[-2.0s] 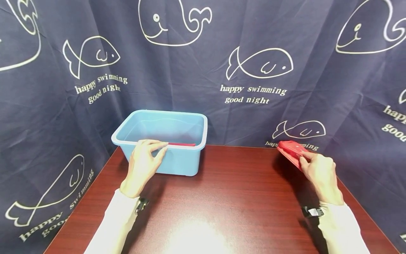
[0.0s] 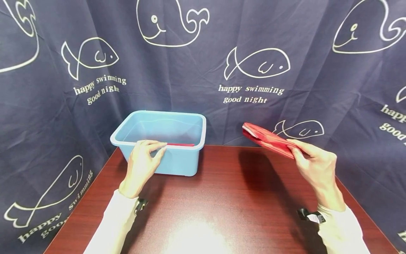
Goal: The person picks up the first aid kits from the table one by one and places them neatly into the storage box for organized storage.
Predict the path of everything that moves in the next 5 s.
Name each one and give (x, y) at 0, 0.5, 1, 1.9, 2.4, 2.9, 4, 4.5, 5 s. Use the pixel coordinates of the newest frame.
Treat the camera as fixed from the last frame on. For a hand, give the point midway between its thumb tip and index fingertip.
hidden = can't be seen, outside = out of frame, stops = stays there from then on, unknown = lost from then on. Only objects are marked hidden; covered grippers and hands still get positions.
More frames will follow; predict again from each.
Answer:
red first aid kit pouch: (270, 140) (262, 139) (253, 137) (219, 125) (197, 123) (179, 126) (165, 127) (156, 121) (157, 121)
right hand: (296, 143) (292, 145) (280, 142) (247, 126) (224, 121) (201, 122) (183, 119) (174, 111) (172, 110)

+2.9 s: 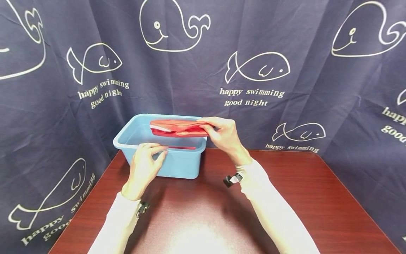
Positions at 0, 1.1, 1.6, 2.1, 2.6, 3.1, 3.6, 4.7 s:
red first aid kit pouch: (181, 128) (166, 129) (158, 123) (159, 123) (160, 129) (167, 138) (173, 146) (173, 146)
right hand: (203, 124) (184, 121) (176, 114) (174, 113) (174, 121) (181, 129) (196, 132) (227, 132)

